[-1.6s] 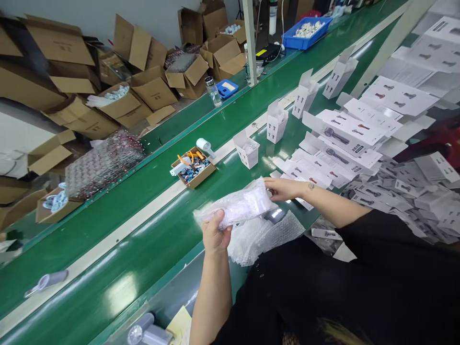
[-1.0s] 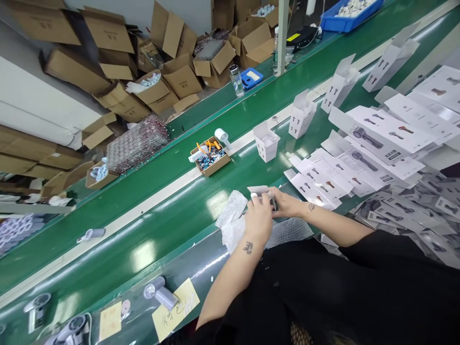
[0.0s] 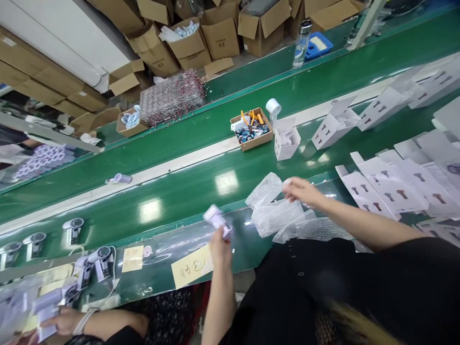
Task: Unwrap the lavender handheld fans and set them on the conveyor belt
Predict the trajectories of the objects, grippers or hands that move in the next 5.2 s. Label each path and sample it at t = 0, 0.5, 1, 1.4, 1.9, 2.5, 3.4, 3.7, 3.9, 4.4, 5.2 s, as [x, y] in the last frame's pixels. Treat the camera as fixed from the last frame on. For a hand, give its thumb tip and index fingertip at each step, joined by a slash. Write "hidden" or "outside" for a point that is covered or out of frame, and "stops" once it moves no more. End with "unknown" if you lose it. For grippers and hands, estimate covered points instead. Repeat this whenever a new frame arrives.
lavender handheld fan: [218, 221] [301, 197] [301, 214] [338, 226] [347, 228] [353, 222] [344, 218] [341, 216] [345, 213] [370, 196] [342, 194]
bubble wrap sleeve: [264, 191] [265, 191] [264, 184] [278, 187] [296, 199] [295, 188] [303, 189] [301, 192] [301, 192] [332, 201] [313, 193]
left hand: [225, 226]/[228, 231] [250, 206]/[254, 205] [268, 196]/[268, 197] [273, 192]/[270, 194] [286, 204]/[283, 204] [295, 214]/[301, 209] [296, 210]/[300, 209] [311, 213]/[315, 213] [314, 208]/[319, 204] [323, 200]/[314, 193] [312, 183]/[303, 183]
right hand: [283, 184]/[286, 184] [294, 194]/[292, 190] [292, 216]/[278, 199] [319, 227]/[300, 207] [318, 227]/[308, 214] [321, 216]/[316, 206] [325, 211]/[326, 207] [323, 207]/[328, 207] [325, 200]/[328, 203] [367, 202]/[371, 211] [450, 119]/outside

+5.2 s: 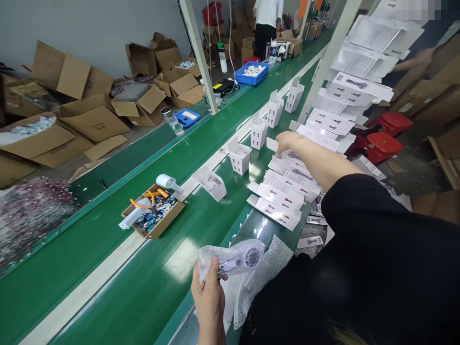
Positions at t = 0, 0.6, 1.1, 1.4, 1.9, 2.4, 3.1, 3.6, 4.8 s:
lavender handheld fan: [237, 260] [194, 292] [207, 296] [208, 290] [233, 267] [228, 261] [188, 214] stops
bubble wrap sleeve: [229, 260] [181, 298] [191, 301] [191, 298] [230, 265] [228, 259] hidden hidden hidden
open white fan box: [279, 147] [237, 222] [237, 231] [241, 238] [233, 233] [232, 238] [215, 173] stops
bunch of bubble wrap sleeves: [252, 284] [252, 284] [252, 284] [252, 284] [252, 284] [252, 284] [238, 287] [220, 283] [233, 292]
left hand: [217, 259]/[213, 260] [162, 305]/[162, 308] [171, 310]/[168, 310] [169, 310]/[167, 311] [231, 270]/[229, 270] [243, 280]/[233, 261] [227, 307]/[212, 309] [225, 304]/[216, 306] [229, 302]/[216, 297]
right hand: [272, 152]/[278, 139] [232, 240]/[237, 226] [245, 240]/[234, 244] [253, 263]/[232, 252] [246, 262]/[236, 239] [240, 259]/[229, 241] [244, 238]/[243, 226] [228, 296]/[221, 263] [239, 284]/[244, 277]

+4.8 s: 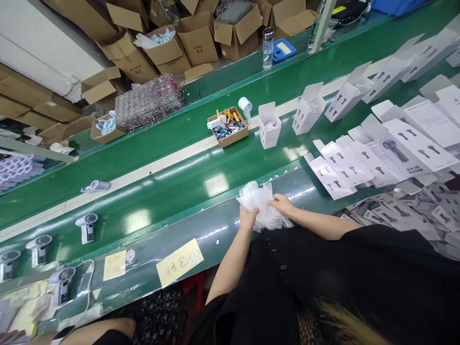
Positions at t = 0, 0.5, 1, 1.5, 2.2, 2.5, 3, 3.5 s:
bunch of bubble wrap sleeves: [260, 205] [263, 203] [259, 200] [261, 204] [268, 216] [261, 210] [249, 206] [250, 207]
left hand: [256, 208]/[247, 201] [241, 215]/[240, 208] [247, 210]/[248, 212] [238, 212]/[233, 204] [248, 202]/[248, 191] [254, 197]/[249, 186] [260, 218]/[259, 204] [252, 228]/[250, 215]
right hand: [268, 203]/[272, 202] [278, 192]/[281, 187] [281, 188]/[274, 193] [281, 202]/[272, 205] unknown

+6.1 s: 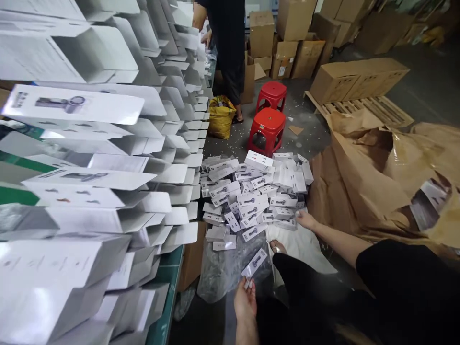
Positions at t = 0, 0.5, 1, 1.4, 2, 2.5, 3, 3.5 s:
bunch of white printed fan boxes: [251, 218] [251, 218] [251, 218] [253, 214] [258, 218] [262, 224] [260, 225] [261, 231]
left hand: [248, 277]/[244, 277] [249, 253]/[246, 253] [252, 229]/[251, 229] [259, 226]/[258, 226] [253, 232]/[254, 229] [245, 240]/[249, 233] [244, 236]/[249, 228] [241, 242]/[247, 232]
right hand: [292, 213]/[292, 209] [261, 166]/[263, 150] [268, 197]/[263, 189] [258, 205]/[255, 193] [252, 212]/[253, 202] [251, 211]/[252, 209] [246, 208]/[249, 214] [250, 208]/[251, 218]

